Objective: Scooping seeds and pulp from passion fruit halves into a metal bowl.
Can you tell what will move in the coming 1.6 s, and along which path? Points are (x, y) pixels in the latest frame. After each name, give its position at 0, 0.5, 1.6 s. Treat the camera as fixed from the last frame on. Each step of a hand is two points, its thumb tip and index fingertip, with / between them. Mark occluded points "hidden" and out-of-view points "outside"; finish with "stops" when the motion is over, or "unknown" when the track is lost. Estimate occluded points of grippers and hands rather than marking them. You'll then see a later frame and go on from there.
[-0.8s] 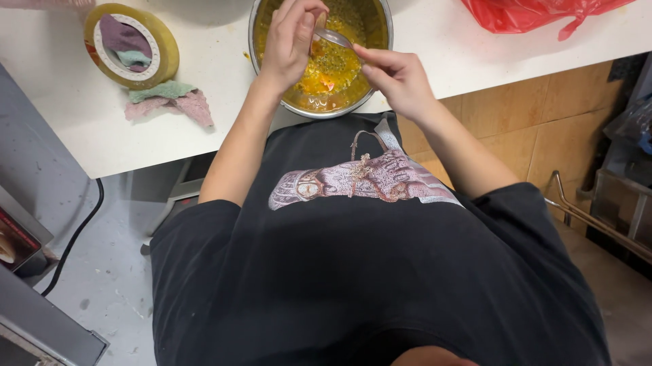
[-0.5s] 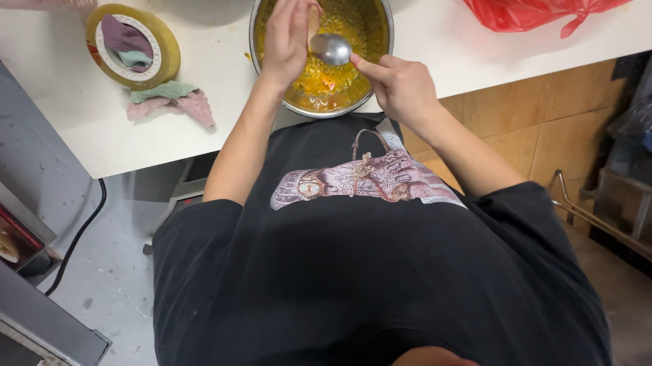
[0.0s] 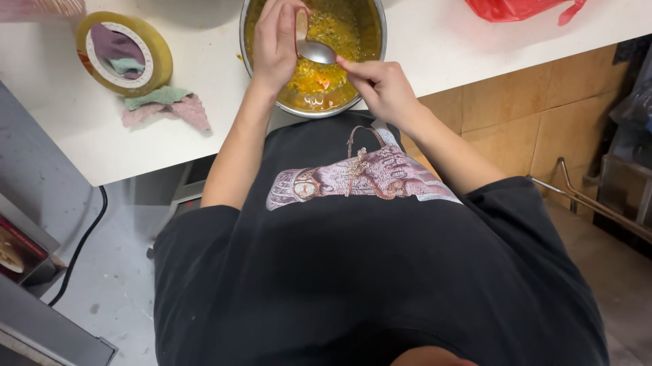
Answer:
metal spoon: (322, 54) (317, 61) (290, 52)
passion fruit half: (301, 25) (271, 35) (247, 34)
left hand: (287, 8)/(305, 13) (292, 35)/(278, 23) (260, 30)/(256, 17)
right hand: (352, 76)/(338, 60) (347, 79)/(330, 62) (317, 72)/(305, 58)

